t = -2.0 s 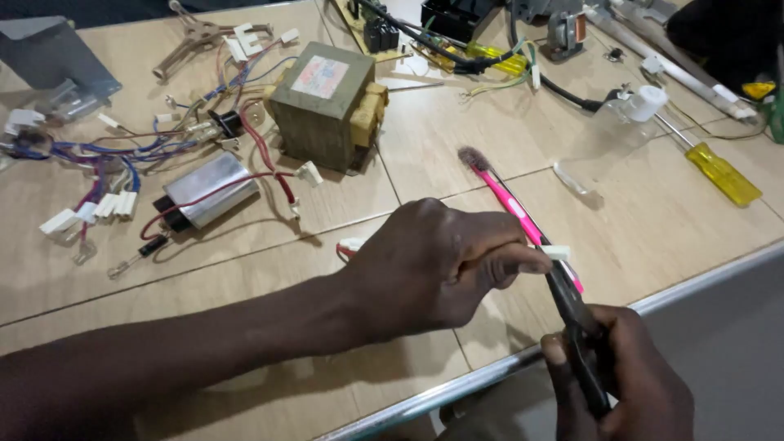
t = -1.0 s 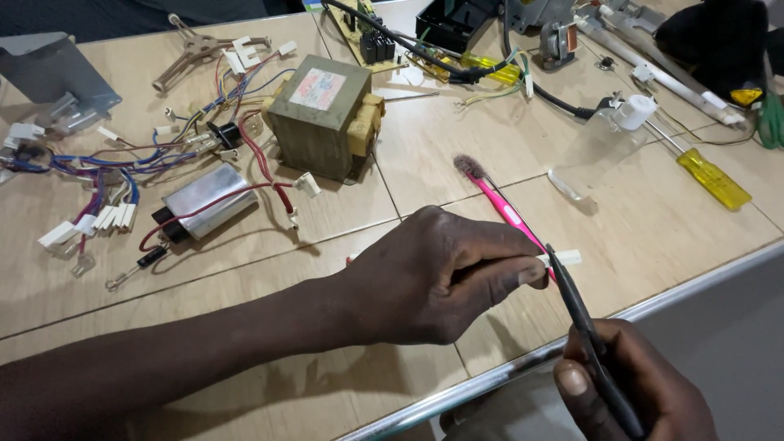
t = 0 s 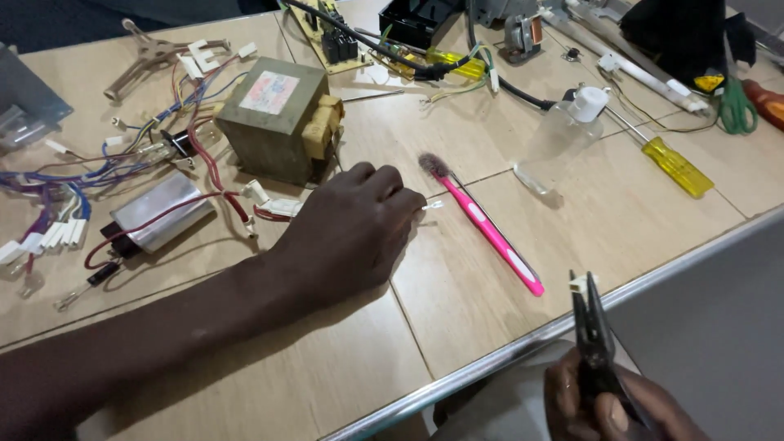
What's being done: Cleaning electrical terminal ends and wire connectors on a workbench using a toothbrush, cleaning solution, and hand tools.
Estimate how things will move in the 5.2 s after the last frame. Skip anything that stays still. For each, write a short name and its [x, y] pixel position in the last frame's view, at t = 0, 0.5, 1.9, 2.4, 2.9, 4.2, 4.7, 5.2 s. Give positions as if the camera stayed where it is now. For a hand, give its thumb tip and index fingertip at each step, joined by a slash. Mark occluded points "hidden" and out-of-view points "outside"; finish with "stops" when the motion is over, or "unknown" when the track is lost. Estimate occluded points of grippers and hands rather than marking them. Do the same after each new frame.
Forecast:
black needle-nose pliers: [595, 355] [502, 394] [524, 186] [531, 191] [526, 195] [463, 157] stops
small white connector sleeve: [578, 285] hidden hidden hidden hidden [413, 195] [409, 189] [408, 198]
long metal needle: [480, 201] [480, 201] [480, 201] [480, 201] [480, 201] [471, 205] [517, 166] [506, 215]
left hand: [416, 221]/[417, 213] [486, 289]/[510, 298] [481, 336]/[526, 340] unknown
right hand: [604, 402]/[570, 418] [500, 410]/[501, 411] [528, 229]/[547, 199] [537, 227]/[540, 194] [542, 220]/[554, 194] [491, 226]/[495, 236] [509, 200]/[547, 131] [451, 198]/[461, 216]

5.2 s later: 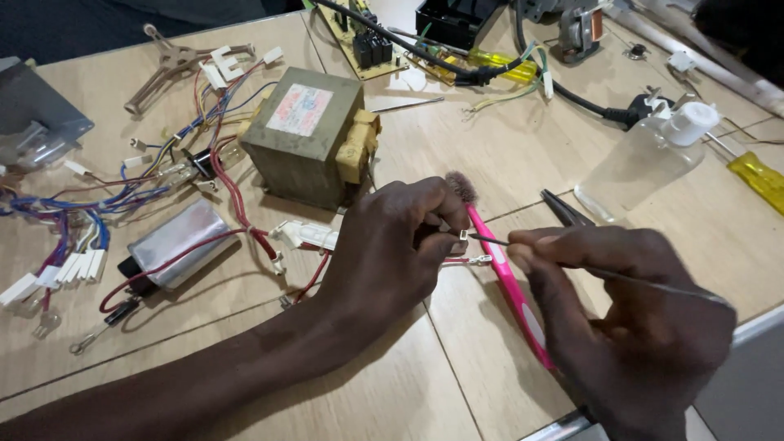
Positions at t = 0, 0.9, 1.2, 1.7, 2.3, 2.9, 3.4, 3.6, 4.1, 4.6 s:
small white connector sleeve: [463, 234] [478, 231] [478, 242] [491, 252] [481, 243] [488, 252] [488, 245] [485, 244] hidden hidden
long metal needle: [594, 268] [603, 244] [608, 254] [628, 240] [642, 270] [631, 258] [640, 271] [643, 278] [614, 285] [587, 292]
left hand: [444, 241]/[457, 236] [462, 236]/[479, 233] [468, 239]/[475, 236] [451, 267]/[493, 249] [475, 247]/[495, 240] [480, 262]/[498, 254] [479, 251]/[496, 239] [470, 242]/[493, 242] [487, 269]/[479, 266] [488, 275]/[500, 268]
right hand: [524, 245]/[537, 268] [516, 233]/[536, 250] [516, 238]/[534, 251] [539, 233]/[568, 236] [560, 240]/[606, 248] [528, 245]/[544, 248] [545, 245]/[559, 255] [570, 247]/[597, 257] [507, 274]/[519, 279] [653, 291]/[655, 278]

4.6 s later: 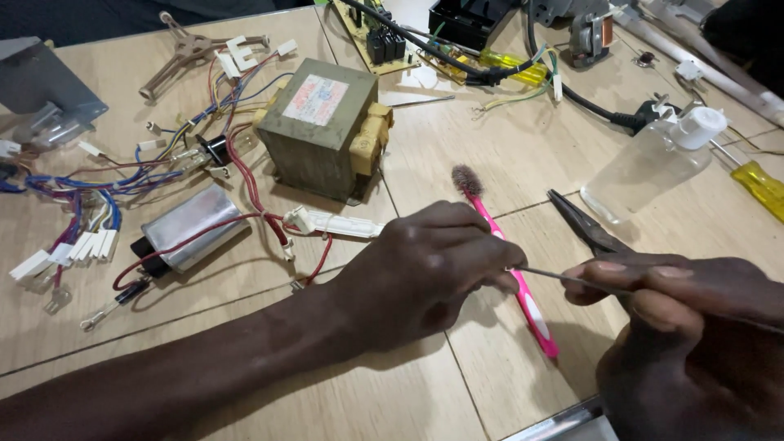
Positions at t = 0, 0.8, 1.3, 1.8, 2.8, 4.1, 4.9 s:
small white connector sleeve: hidden [472, 234] [482, 241] [481, 248] hidden hidden hidden
long metal needle: [600, 287] [578, 269] [582, 274] [580, 277] [527, 277] [550, 283] [556, 272]
left hand: [502, 268]/[513, 262] [515, 263]/[485, 234] [519, 273]/[492, 237] [521, 282]/[505, 242] [504, 258]/[516, 255] [508, 258]/[517, 262] [532, 261]/[503, 255]
right hand: [668, 285]/[668, 274] [705, 277]/[662, 283] [682, 289]/[646, 288] [680, 285]/[670, 273] [600, 340]/[596, 282] [636, 313]/[599, 294] [640, 286]/[612, 272]

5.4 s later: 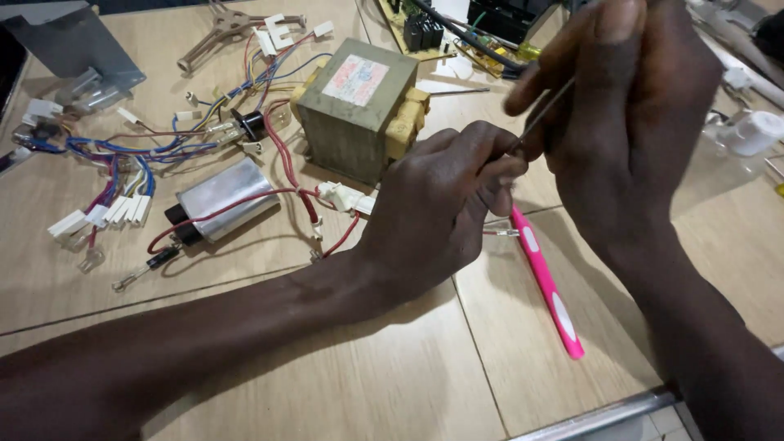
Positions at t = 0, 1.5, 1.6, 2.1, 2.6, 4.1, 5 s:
long metal needle: [554, 99] [524, 135] [543, 125] [544, 128] [520, 130] [546, 136] [497, 142]
left hand: [507, 162]/[512, 172] [503, 163]/[494, 198] [504, 169]/[499, 199] [505, 169]/[502, 200] [495, 165]/[503, 193] [497, 185]/[517, 194] [495, 175]/[494, 173]
right hand: [620, 9]/[564, 64] [574, 74]/[538, 111] [592, 61]/[549, 104] [598, 62]/[558, 97] [542, 77]/[521, 125] [612, 56]/[566, 114] [510, 78]/[519, 116]

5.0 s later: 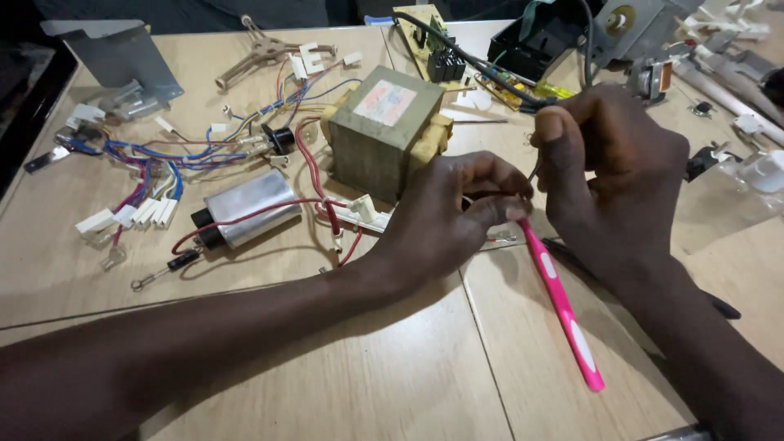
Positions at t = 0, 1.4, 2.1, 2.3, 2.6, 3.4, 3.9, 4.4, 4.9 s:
small white connector sleeve: hidden [511, 207] [514, 211] [517, 210] [518, 209] [511, 214] [520, 209] [528, 188] [523, 188]
long metal needle: [534, 172] [539, 162] [544, 169] [544, 168] [555, 156] [557, 145] [573, 159] [671, 103] [661, 90]
left hand: [527, 205]/[527, 203] [495, 216]/[517, 215] [506, 216]/[517, 218] [503, 216]/[512, 220] [502, 220]/[514, 220] [495, 223]/[510, 220] [508, 215]/[523, 216] [544, 204]/[541, 186] [538, 210]/[537, 181]
right hand: [553, 111]/[556, 149] [532, 109]/[556, 118] [529, 127]/[559, 139] [530, 128]/[559, 138] [546, 124]/[562, 134] [533, 145]/[552, 148] [589, 112]/[598, 123] [646, 107]/[649, 105] [578, 121]/[604, 113]

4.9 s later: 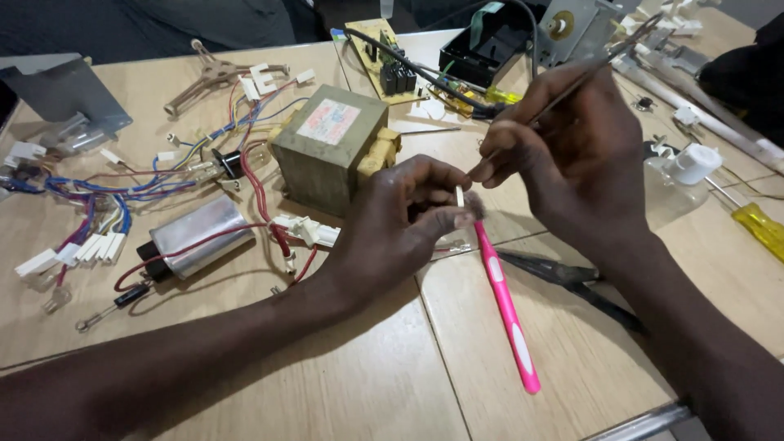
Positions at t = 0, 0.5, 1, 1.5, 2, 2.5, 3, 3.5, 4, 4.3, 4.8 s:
long metal needle: [561, 98] [551, 109] [551, 117] [556, 120] [604, 75] [588, 98] [631, 165] [610, 187] [490, 189] [471, 211] [471, 211]
pink toothbrush: [499, 285] [499, 285] [499, 285] [499, 285] [499, 285] [499, 285] [499, 285] [499, 285] [499, 285] [490, 275] [534, 242]
left hand: [474, 216]/[472, 188] [480, 215]/[472, 191] [479, 211]/[471, 191] [471, 204]/[473, 179] [470, 209]/[466, 184] [469, 212]/[468, 199] [471, 191]/[472, 196] [473, 197]/[480, 199] [457, 190]/[477, 188] [456, 195]/[468, 182] [451, 182]/[462, 172]
right hand: [492, 131]/[516, 121] [484, 136]/[512, 130] [474, 149]/[504, 139] [484, 145]/[505, 139] [532, 102]/[559, 110] [508, 133]/[507, 144] [511, 189]/[535, 182] [509, 199]/[532, 201] [493, 210]/[494, 203] [487, 289]/[509, 279] [560, 253]/[570, 262]

